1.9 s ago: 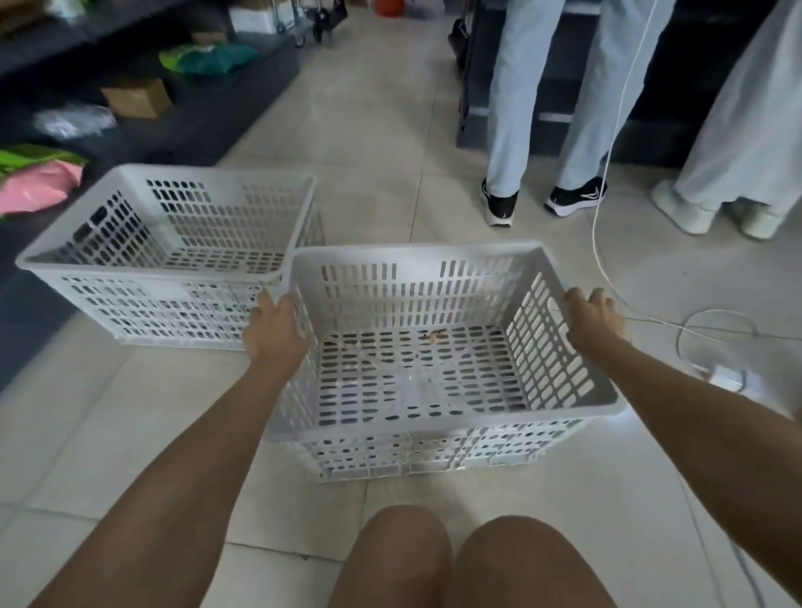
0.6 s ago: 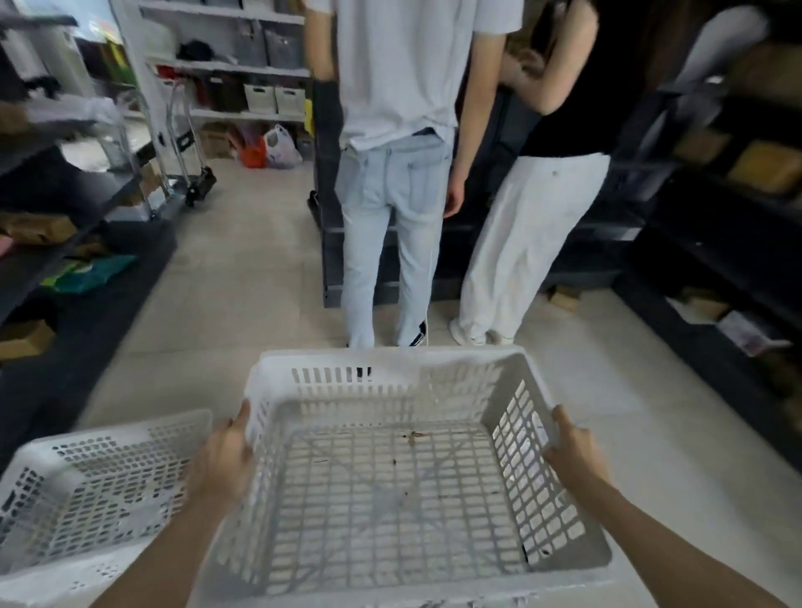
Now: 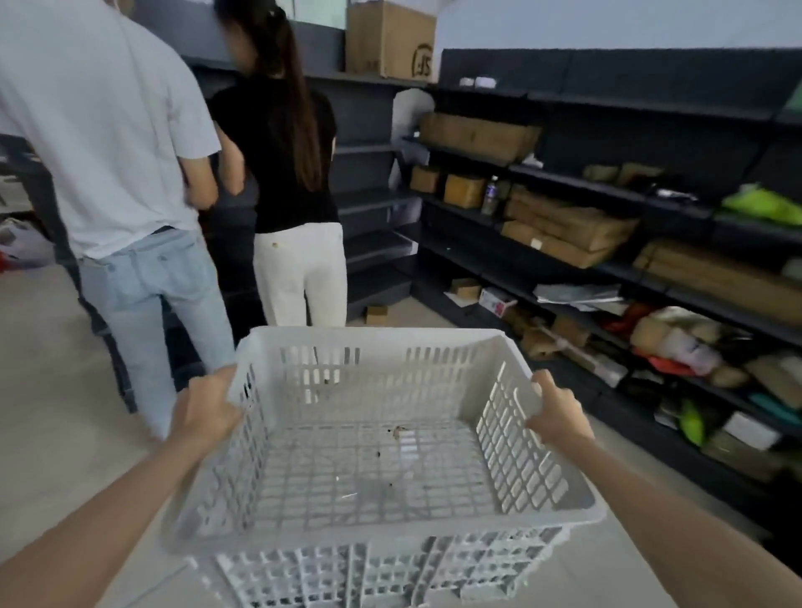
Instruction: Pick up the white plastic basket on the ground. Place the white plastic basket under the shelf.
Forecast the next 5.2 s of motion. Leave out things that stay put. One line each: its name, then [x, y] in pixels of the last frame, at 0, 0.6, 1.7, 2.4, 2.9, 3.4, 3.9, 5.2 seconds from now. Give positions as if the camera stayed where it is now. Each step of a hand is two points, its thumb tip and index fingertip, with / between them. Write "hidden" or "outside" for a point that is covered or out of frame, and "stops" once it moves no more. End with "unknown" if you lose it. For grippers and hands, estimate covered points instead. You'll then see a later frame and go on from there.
white plastic basket: [382, 464] [770, 459] outside outside outside outside outside outside
left hand: [229, 412]/[241, 398] [565, 401]/[551, 376] outside outside outside outside outside outside
right hand: [532, 425]/[533, 387] outside outside outside outside outside outside outside

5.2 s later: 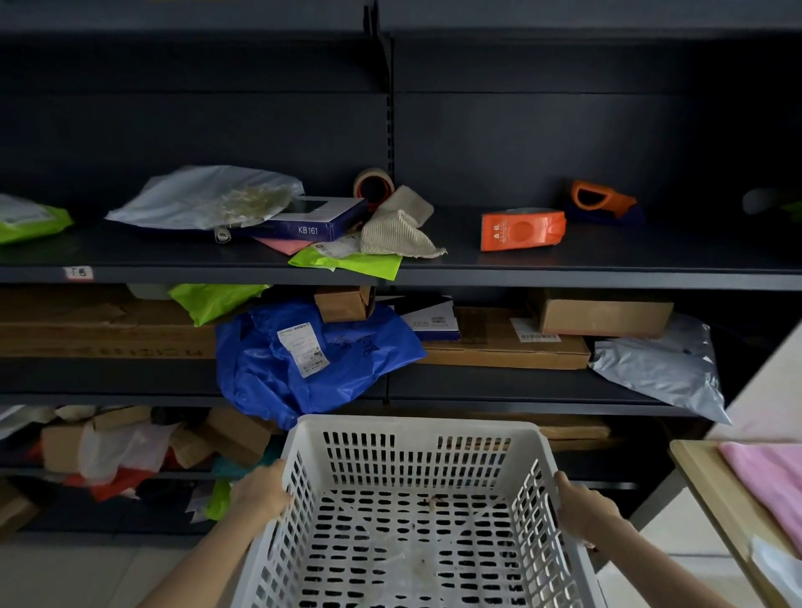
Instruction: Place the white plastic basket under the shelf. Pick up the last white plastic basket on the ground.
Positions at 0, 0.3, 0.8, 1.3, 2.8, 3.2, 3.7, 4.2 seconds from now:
white plastic basket: [416, 529] [417, 507] [280, 477] stops
left hand: [289, 489]/[289, 471] [285, 462]/[294, 450] outside unknown
right hand: [566, 503]/[557, 477] [506, 475]/[497, 459] [150, 445]/[171, 455] unknown

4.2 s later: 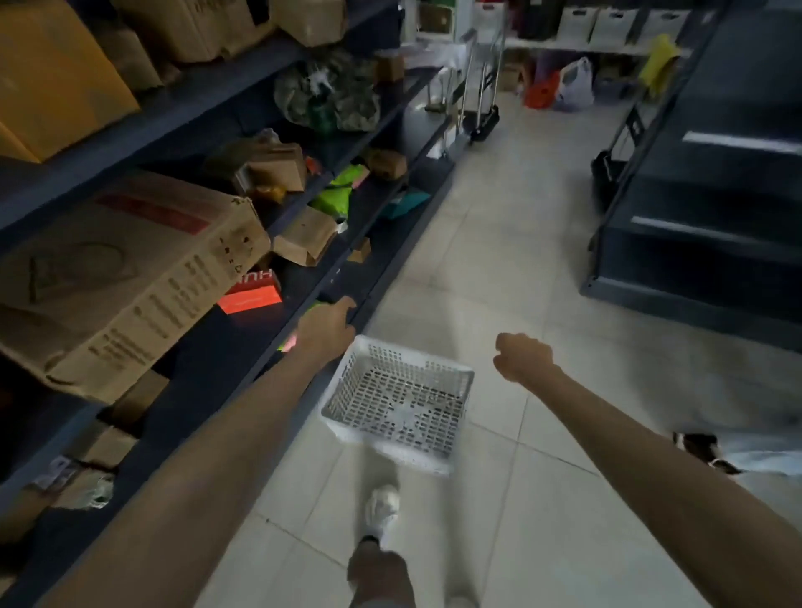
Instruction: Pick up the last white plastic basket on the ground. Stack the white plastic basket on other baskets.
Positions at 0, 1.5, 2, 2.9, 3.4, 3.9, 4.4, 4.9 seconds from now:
white plastic basket: [399, 404] [405, 398] [405, 395] [436, 339] [606, 417] outside hidden hidden
left hand: [346, 325]/[349, 303] [341, 378]/[340, 357] [336, 361]/[339, 336] [334, 251]/[355, 208] [504, 255]/[549, 208] outside unknown
right hand: [507, 352]/[504, 344] [462, 416]/[470, 394] [476, 403]/[484, 384] [582, 381]/[617, 339] outside unknown

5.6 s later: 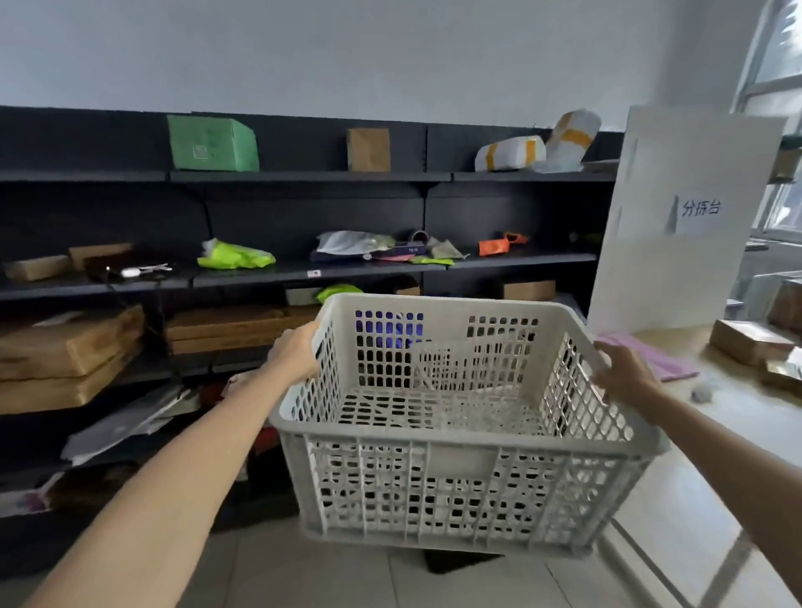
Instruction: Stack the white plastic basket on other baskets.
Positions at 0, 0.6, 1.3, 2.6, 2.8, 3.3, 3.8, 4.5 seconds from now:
white plastic basket: [457, 420] [504, 307] [495, 316] stops
left hand: [309, 375]/[322, 317] [413, 285]/[410, 260] [425, 307]/[416, 280] [428, 313]/[420, 290] stops
right hand: [604, 380]/[593, 349] [575, 275]/[570, 261] [553, 289]/[544, 277] [562, 296]/[550, 287] stops

